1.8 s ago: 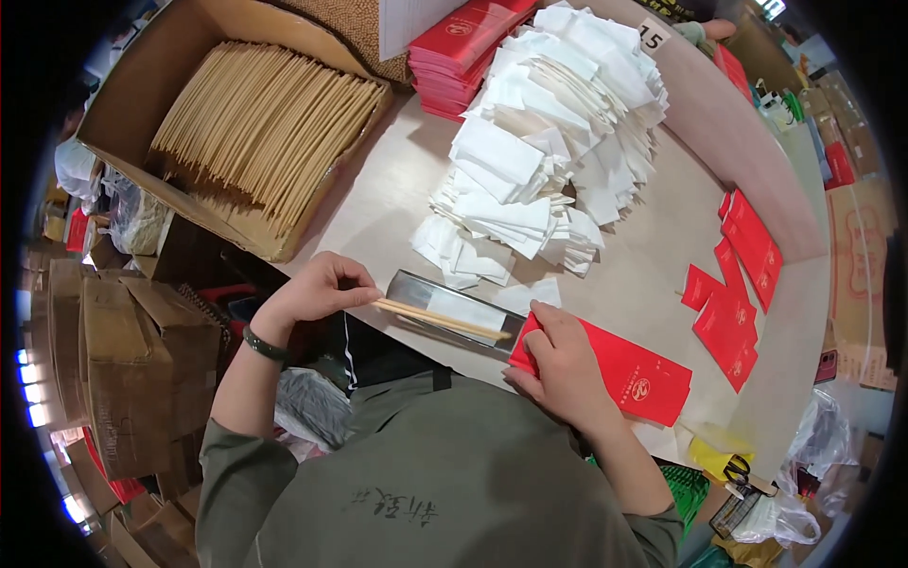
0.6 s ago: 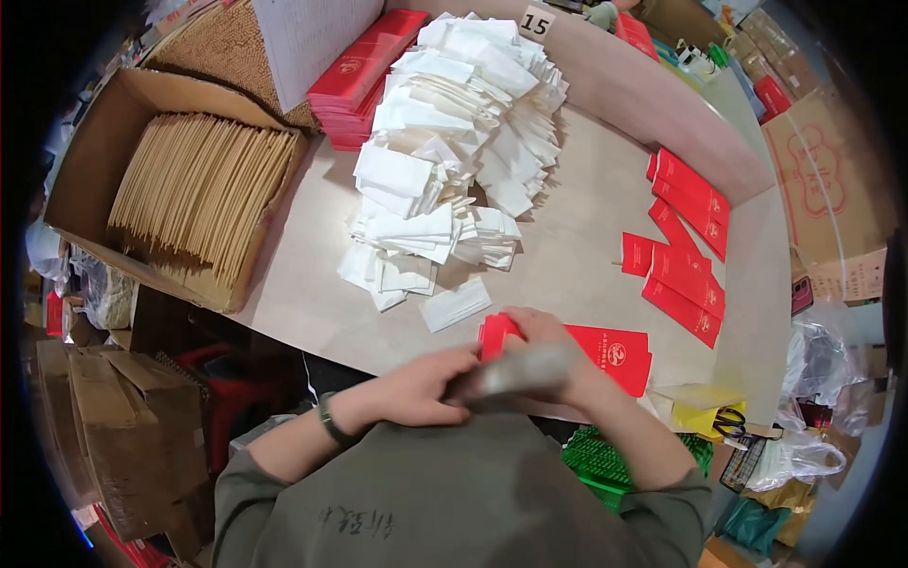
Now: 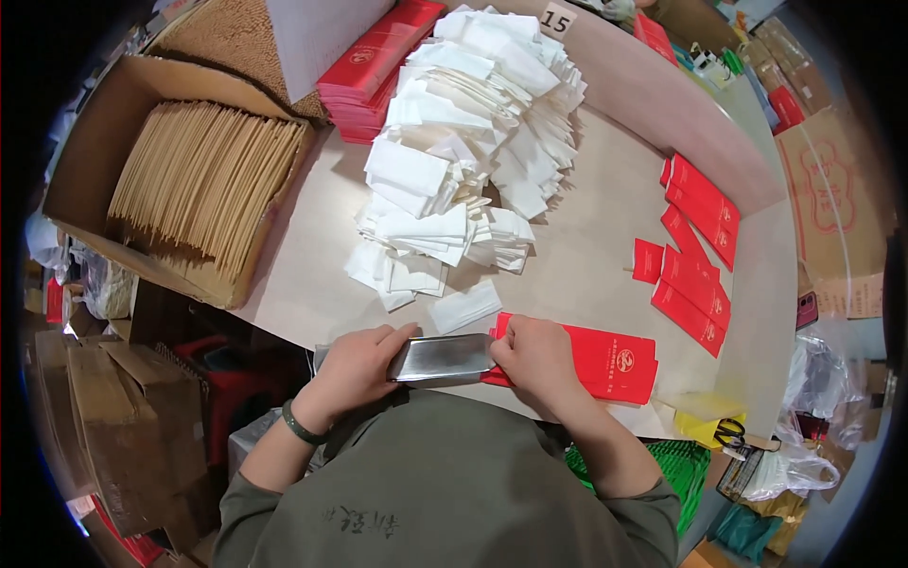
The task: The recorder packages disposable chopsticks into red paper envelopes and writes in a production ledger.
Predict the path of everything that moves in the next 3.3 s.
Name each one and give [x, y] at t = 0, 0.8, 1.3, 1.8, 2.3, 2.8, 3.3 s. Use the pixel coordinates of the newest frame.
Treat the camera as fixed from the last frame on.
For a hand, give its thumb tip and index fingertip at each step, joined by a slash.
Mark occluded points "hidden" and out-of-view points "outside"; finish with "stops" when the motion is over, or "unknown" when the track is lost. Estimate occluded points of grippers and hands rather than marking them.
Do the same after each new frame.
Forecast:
shiny metal guide scoop: [443, 358] [399, 337] [392, 330] [392, 330] [392, 330] [422, 333] [547, 411]
red paper envelope: [582, 361] [568, 356] [548, 362] [559, 356] [552, 355] [565, 354] [691, 299]
pair of wooden chopsticks: hidden hidden hidden [228, 241] [427, 332] hidden hidden
folded white napkin: [464, 305] [464, 305] [423, 303] [411, 332] hidden hidden hidden
left hand: [398, 376]/[416, 330] [410, 363]/[428, 309] [223, 221]/[222, 222] [230, 255]/[233, 248] [407, 333]/[403, 321] [421, 351]/[416, 304] [474, 413]/[495, 373]
right hand: [499, 343]/[512, 345] [460, 333]/[469, 331] [462, 317]/[474, 312] [449, 358]/[458, 342] [453, 369]/[455, 336] [463, 360]/[462, 336] [504, 366]/[515, 335]

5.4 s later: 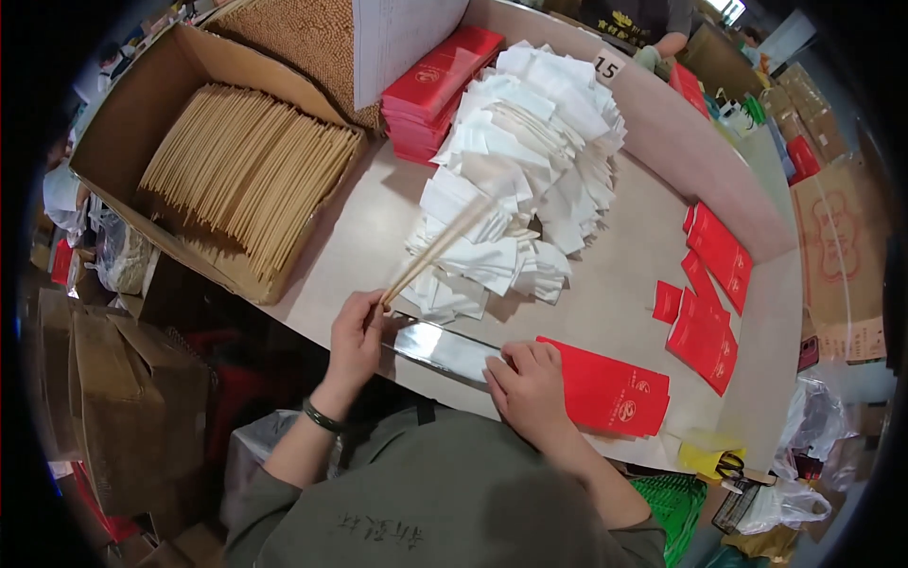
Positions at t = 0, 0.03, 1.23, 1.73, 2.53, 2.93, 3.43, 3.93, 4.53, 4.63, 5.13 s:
shiny metal guide scoop: [445, 351] [445, 351] [540, 377] [541, 371] [484, 359] [484, 359] [484, 359] [555, 374] [483, 359] [473, 372] [442, 370]
red paper envelope: [599, 386] [600, 388] [662, 395] [617, 385] [617, 385] [617, 385] [617, 385] [617, 385] [604, 399] [601, 398] [566, 400]
red paper envelope: hidden hidden [594, 394] [594, 394] [591, 396] [582, 397] [583, 398] [700, 347] stops
pair of wooden chopsticks: [434, 251] [445, 260] [520, 352] [506, 353] [474, 321] [465, 363] hidden hidden hidden hidden hidden
folded white napkin: [463, 354] [465, 355] [502, 371] [493, 365] [450, 357] hidden hidden hidden hidden hidden hidden
left hand: [381, 306]/[387, 297] [381, 308]/[387, 301] [466, 371]/[461, 337] [460, 385]/[453, 344] [412, 338]/[411, 324] [420, 349]/[415, 343] [494, 390]/[502, 341] [490, 422]/[493, 391] [434, 392]/[437, 349] [425, 398]/[434, 354] [317, 230]/[312, 208]
right hand: [496, 371]/[499, 360] [495, 374]/[499, 363] [627, 406]/[639, 414] [587, 389]/[594, 392] [509, 387]/[523, 383] [494, 399]/[513, 380] [506, 390]/[511, 368] [547, 417]/[554, 374] [515, 382]/[529, 389] [517, 381]/[527, 386] [500, 268]/[510, 268]

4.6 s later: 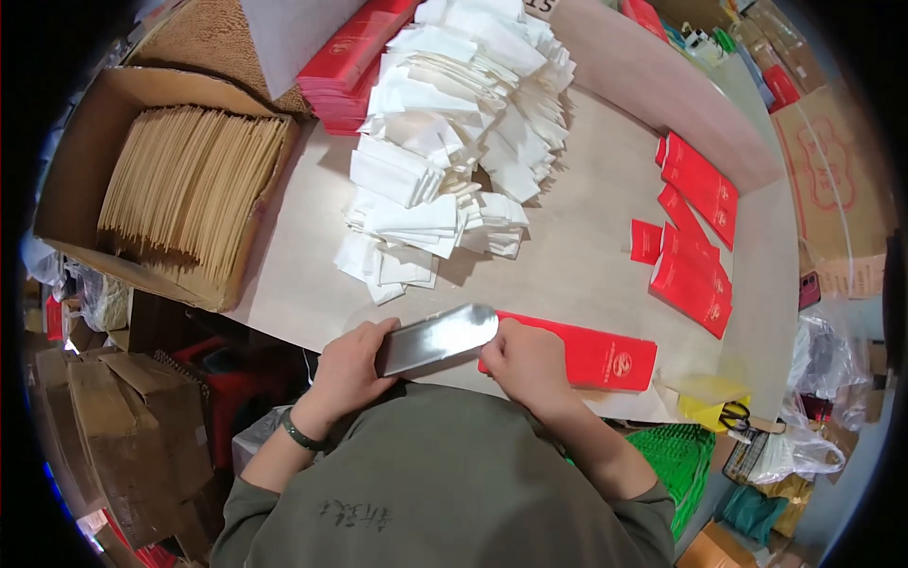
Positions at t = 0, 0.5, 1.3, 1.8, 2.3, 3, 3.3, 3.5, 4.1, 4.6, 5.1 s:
shiny metal guide scoop: [437, 339] [408, 342] [408, 342] [408, 342] [421, 349] [456, 306] [447, 343] [417, 334] [394, 336] stops
red paper envelope: [579, 354] [541, 360] [571, 356] [556, 356] [556, 356] [692, 302] stops
red paper envelope: hidden hidden hidden hidden hidden [585, 359] [582, 360] [567, 356] [546, 354] [546, 354] [570, 351]
pair of wooden chopsticks: hidden hidden [368, 288] [427, 322] hidden hidden hidden hidden hidden hidden hidden
pair of wooden chopsticks: hidden hidden hidden hidden hidden hidden hidden hidden hidden [257, 230] [380, 245]
folded white napkin: hidden hidden hidden hidden hidden hidden hidden hidden hidden [472, 259] [413, 324]
left hand: [395, 373]/[396, 326] [261, 223]/[253, 202] [317, 306]/[323, 301] [418, 326]/[410, 306] [410, 357]/[409, 317] [425, 340]/[415, 305] [412, 364]/[416, 320] [430, 365]/[440, 312] [219, 229]/[220, 224] [287, 275]/[285, 269] [333, 297]/[340, 295]
right hand: [488, 343]/[500, 347] [448, 226]/[459, 224] [457, 365]/[467, 356] [468, 368]/[476, 341] [466, 364]/[471, 352] [487, 342]/[513, 341] [489, 337]/[501, 335] [463, 341]/[474, 341] [487, 266]/[492, 262] [506, 272]/[518, 271] [459, 347]/[453, 340]

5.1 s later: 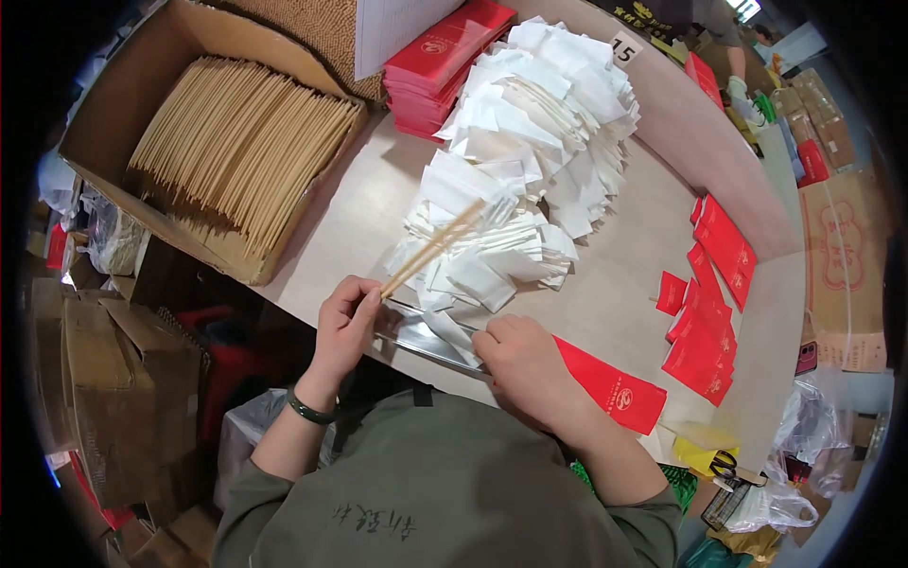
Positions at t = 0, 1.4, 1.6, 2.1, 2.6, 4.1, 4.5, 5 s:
shiny metal guide scoop: [433, 339] [465, 354] [479, 323] [478, 315] [465, 343] [431, 314] [474, 331] [499, 332]
red paper envelope: [596, 382] [602, 390] [712, 361] [712, 361] [712, 361] [712, 361] [712, 361] hidden
red paper envelope: hidden hidden [587, 382] [606, 392] [587, 374] [597, 385] [646, 352] [710, 349]
red paper envelope: hidden hidden hidden hidden hidden hidden [587, 385] [611, 391]
left hand: [375, 293]/[381, 292] [454, 362]/[451, 317] [432, 360]/[420, 332] [432, 360]/[430, 319] [429, 339]/[442, 284] [487, 351]/[489, 326] [431, 352]/[427, 320] [474, 383]/[464, 360]
right hand: [491, 363]/[489, 356] [503, 382]/[507, 362] [589, 352]/[603, 333] [528, 367]/[546, 367] [515, 295]/[525, 293] [500, 376]/[513, 350] [567, 357]/[586, 354] [526, 375]/[545, 366]

